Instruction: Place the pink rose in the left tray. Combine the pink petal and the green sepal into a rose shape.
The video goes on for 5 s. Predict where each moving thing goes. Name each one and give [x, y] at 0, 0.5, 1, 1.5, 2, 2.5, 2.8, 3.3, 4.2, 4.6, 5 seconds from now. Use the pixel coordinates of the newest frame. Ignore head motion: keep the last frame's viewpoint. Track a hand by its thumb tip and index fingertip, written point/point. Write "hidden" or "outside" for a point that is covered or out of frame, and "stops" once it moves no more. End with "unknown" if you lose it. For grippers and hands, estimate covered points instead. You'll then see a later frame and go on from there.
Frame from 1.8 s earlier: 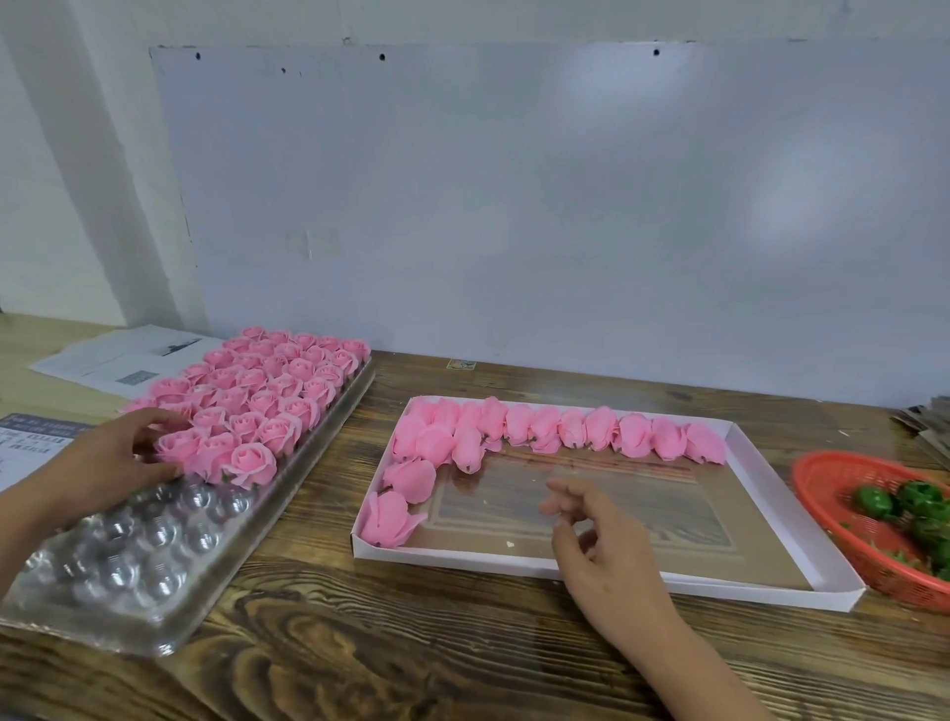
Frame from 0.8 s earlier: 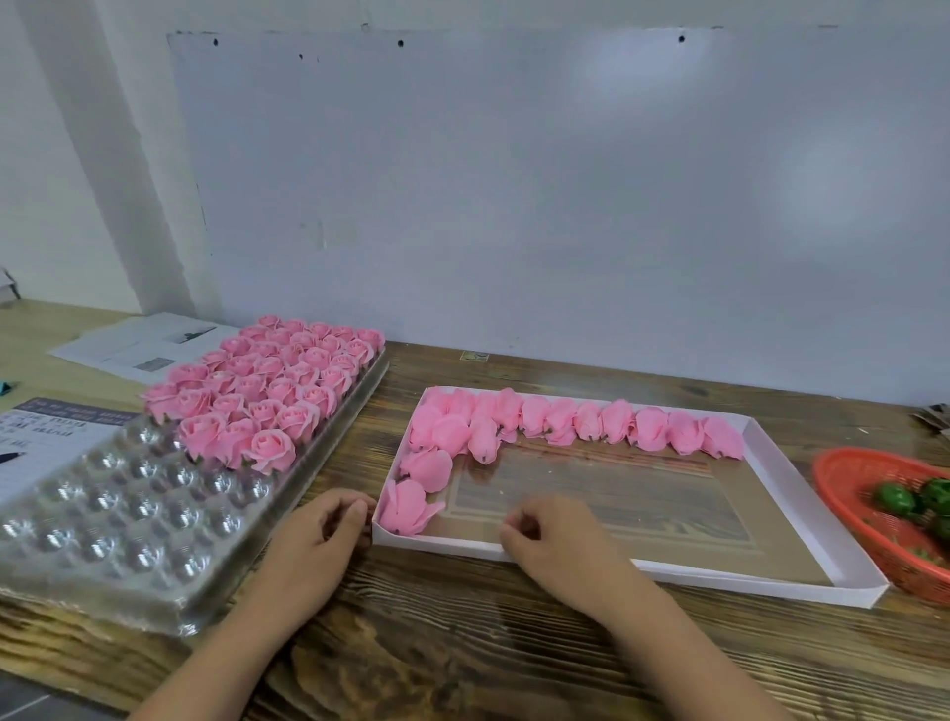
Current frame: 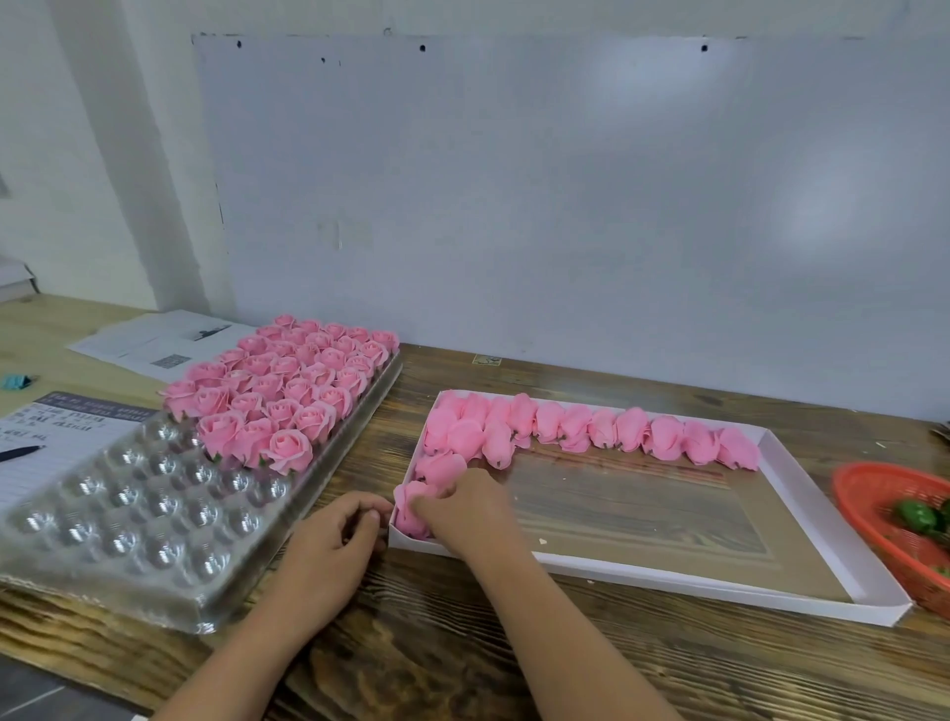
pink rose: [414, 508] [413, 509] [491, 478] [543, 473] [545, 481] [538, 484] [555, 461] [527, 469] [533, 493] stops
left hand: [371, 515]/[395, 514] [370, 516]/[395, 513] [368, 505]/[390, 501] [593, 466]/[603, 474] [561, 415]/[578, 441] [576, 462]/[585, 454] [595, 471]/[594, 446] [566, 456]/[586, 450] [555, 436]/[566, 485] [555, 431]/[580, 469] [542, 438]/[566, 469]
right hand: [421, 497]/[435, 511] [411, 513]/[425, 511] [496, 484]/[497, 479] [548, 505]/[545, 485] [532, 501]/[538, 472] [544, 491]/[514, 470] [558, 480]/[525, 456] [533, 488]/[514, 472] [536, 479]/[512, 523] [535, 482]/[516, 515] [529, 486]/[516, 497]

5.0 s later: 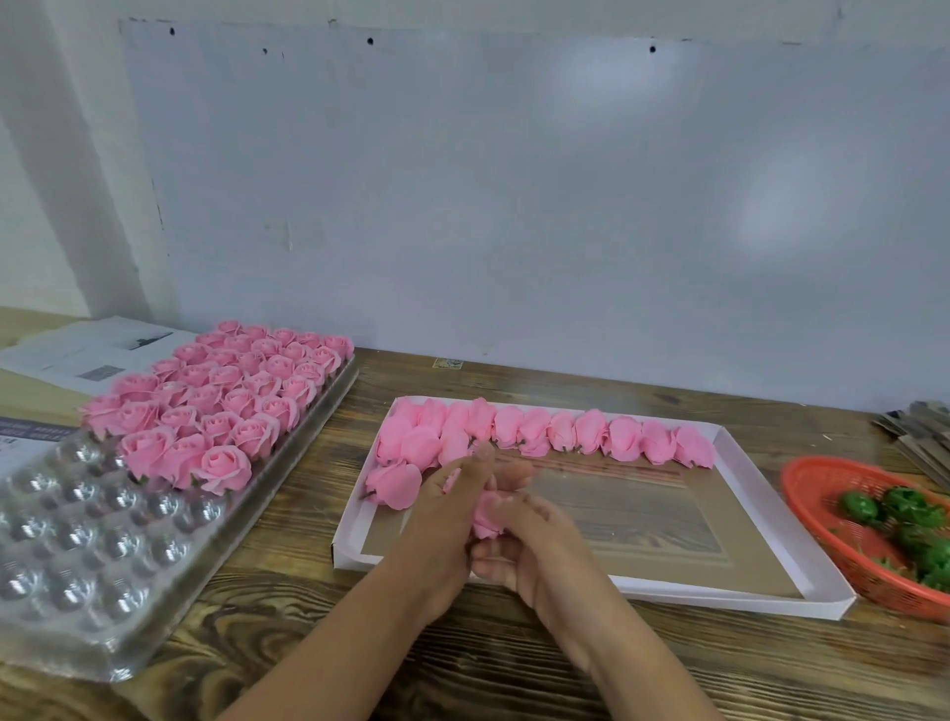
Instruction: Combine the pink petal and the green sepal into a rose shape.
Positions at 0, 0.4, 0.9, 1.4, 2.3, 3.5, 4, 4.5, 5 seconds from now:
pink rose: [482, 508] [519, 497] [523, 489] [526, 491] [525, 492] [524, 490] [522, 490] [518, 490] [513, 491]
green plastic sepal: hidden hidden hidden hidden hidden [604, 493] [557, 482] [547, 486] [540, 486]
left hand: [491, 447]/[519, 478] [534, 504]/[533, 480] [522, 480]/[540, 462] [524, 481]/[540, 466] [515, 483]/[529, 469] stops
right hand: [479, 498]/[467, 510] [531, 467]/[513, 513] [534, 483]/[526, 463] [524, 491]/[528, 465] [839, 536]/[847, 558] [610, 499]/[587, 477] [553, 498]/[540, 457] [533, 505]/[544, 465] [533, 502]/[537, 460]

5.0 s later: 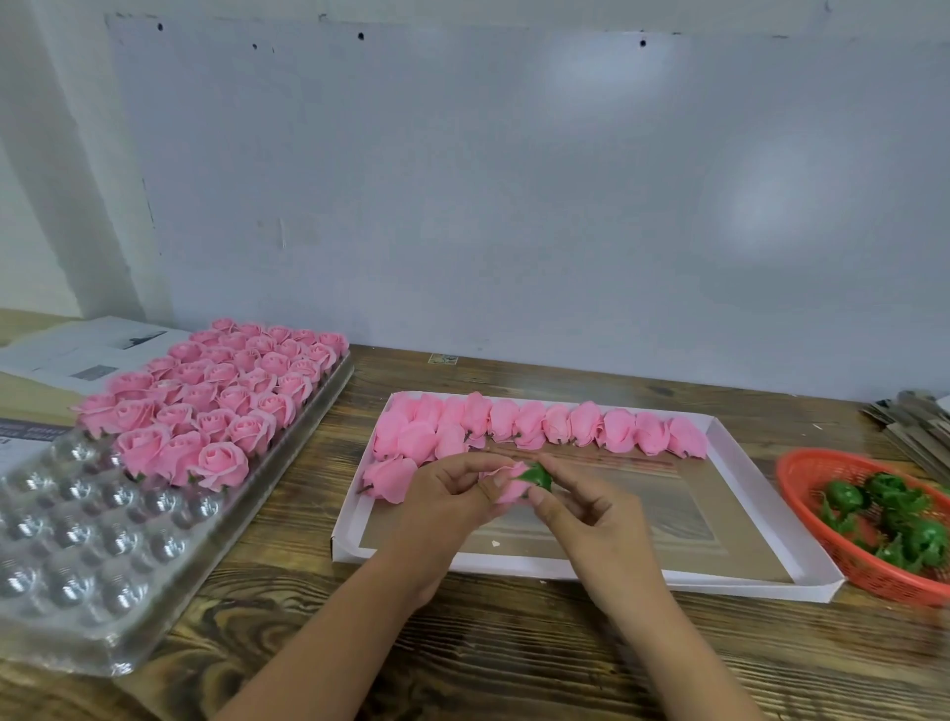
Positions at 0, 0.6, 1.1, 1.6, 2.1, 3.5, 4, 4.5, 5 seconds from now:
pink rose: [509, 482] [505, 490] [507, 493] [519, 489] [491, 520] [516, 498] [511, 508] [515, 514] [509, 520]
green plastic sepal: [536, 477] [531, 486] [528, 494] [548, 504] [495, 556] hidden hidden hidden hidden
left hand: [512, 469]/[527, 455] [514, 482]/[529, 465] [516, 491]/[526, 477] [535, 503]/[526, 451] [534, 482]/[543, 499] [565, 544]/[561, 456] [566, 533]/[570, 472] [552, 503]/[563, 474] [544, 488]/[562, 507]
right hand: [529, 493]/[532, 452] [533, 507]/[530, 473] [529, 508]/[526, 478] [529, 520]/[530, 478] [491, 547]/[473, 551] [507, 546]/[489, 495] [504, 549]/[487, 511] [498, 552]/[504, 509] [491, 548]/[506, 513]

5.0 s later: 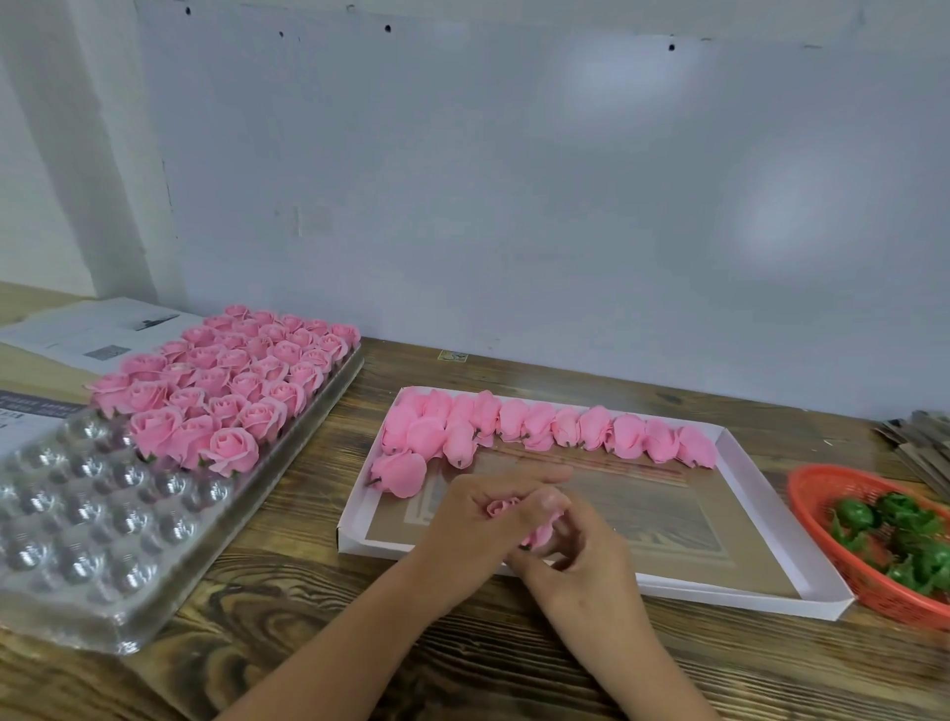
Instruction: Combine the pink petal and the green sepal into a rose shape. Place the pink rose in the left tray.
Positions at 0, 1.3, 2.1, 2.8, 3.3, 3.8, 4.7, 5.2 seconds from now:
pink rose: [522, 520] [500, 463] [188, 472] [204, 480] stops
left hand: [556, 490]/[574, 509] [522, 500]/[502, 430] [195, 513]/[223, 443] [189, 503]/[240, 401] [172, 501]/[241, 416] [454, 579]/[469, 535] [457, 570]/[464, 564] [450, 572]/[458, 564]
right hand: [499, 548]/[516, 513] [524, 513]/[567, 470] [568, 509]/[579, 469] [572, 512]/[580, 468] [572, 513]/[581, 468] [569, 516]/[564, 484] [502, 523]/[505, 526] [452, 439]/[460, 449]

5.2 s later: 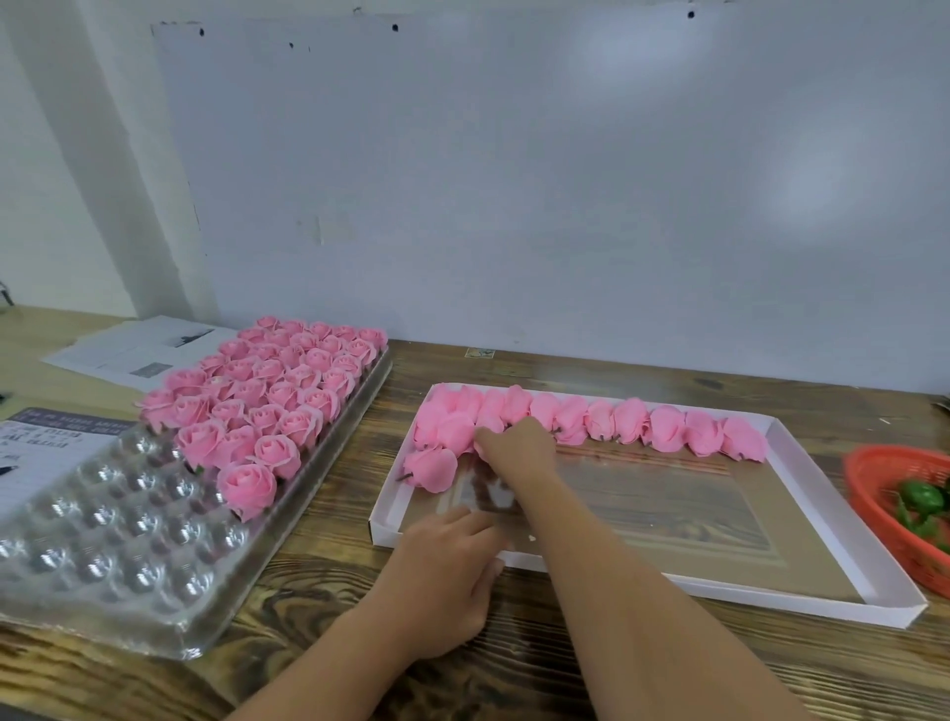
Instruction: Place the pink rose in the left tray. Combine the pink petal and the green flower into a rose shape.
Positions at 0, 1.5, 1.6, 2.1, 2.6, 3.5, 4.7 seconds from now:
pink rose: [487, 434] [627, 484] [621, 482] [585, 477] [593, 504] [623, 490] [634, 505]
left hand: [494, 572]/[502, 564] [626, 493]/[621, 480] [622, 485]/[618, 469] [588, 461]/[599, 461] [580, 456]/[602, 489] [587, 506]/[582, 469] [583, 503]/[591, 487]
right hand: [486, 437]/[495, 446] [564, 505]/[590, 466] [569, 499]/[587, 467] [559, 501]/[539, 476] [554, 509]/[524, 500] [577, 493]/[569, 461] [591, 482]/[576, 470]

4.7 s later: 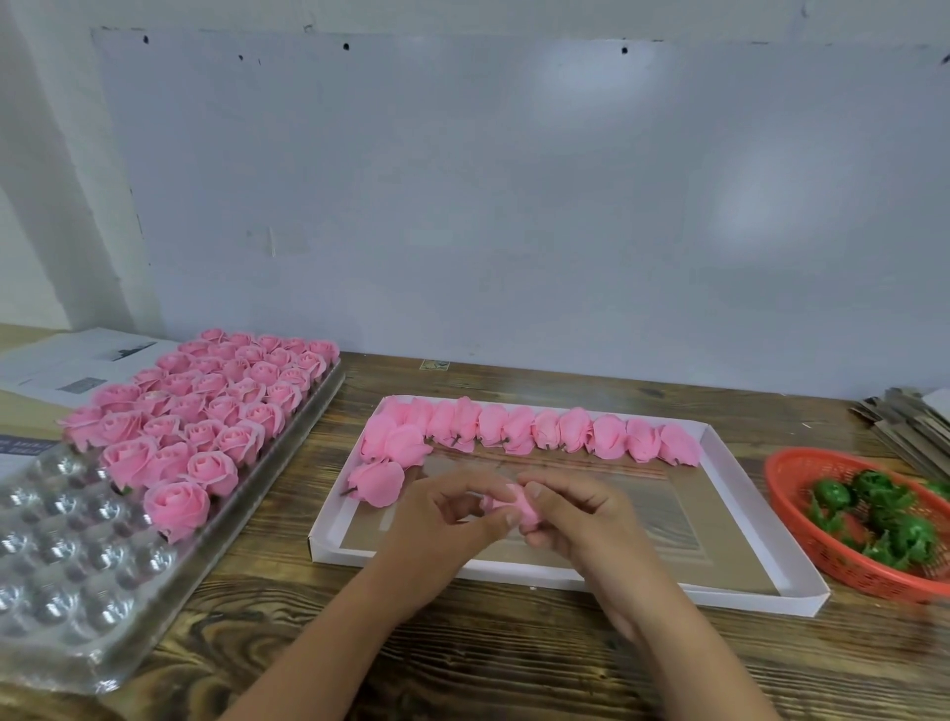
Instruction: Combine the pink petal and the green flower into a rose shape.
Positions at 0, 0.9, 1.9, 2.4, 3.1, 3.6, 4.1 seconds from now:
pink rose: [514, 507] [511, 498] [510, 496] [504, 487] stops
green plastic sepal: hidden hidden [850, 469] [624, 466] [604, 506] [590, 509] [597, 505]
left hand: [517, 511]/[523, 494] [502, 495]/[509, 486] [501, 494]/[505, 485] [489, 485]/[495, 478] stops
right hand: [526, 490]/[511, 478] [808, 517]/[795, 510] [877, 453]/[841, 478] [591, 464]/[588, 470] [573, 491]/[577, 518] [561, 520]/[568, 489] [571, 516]/[573, 483]

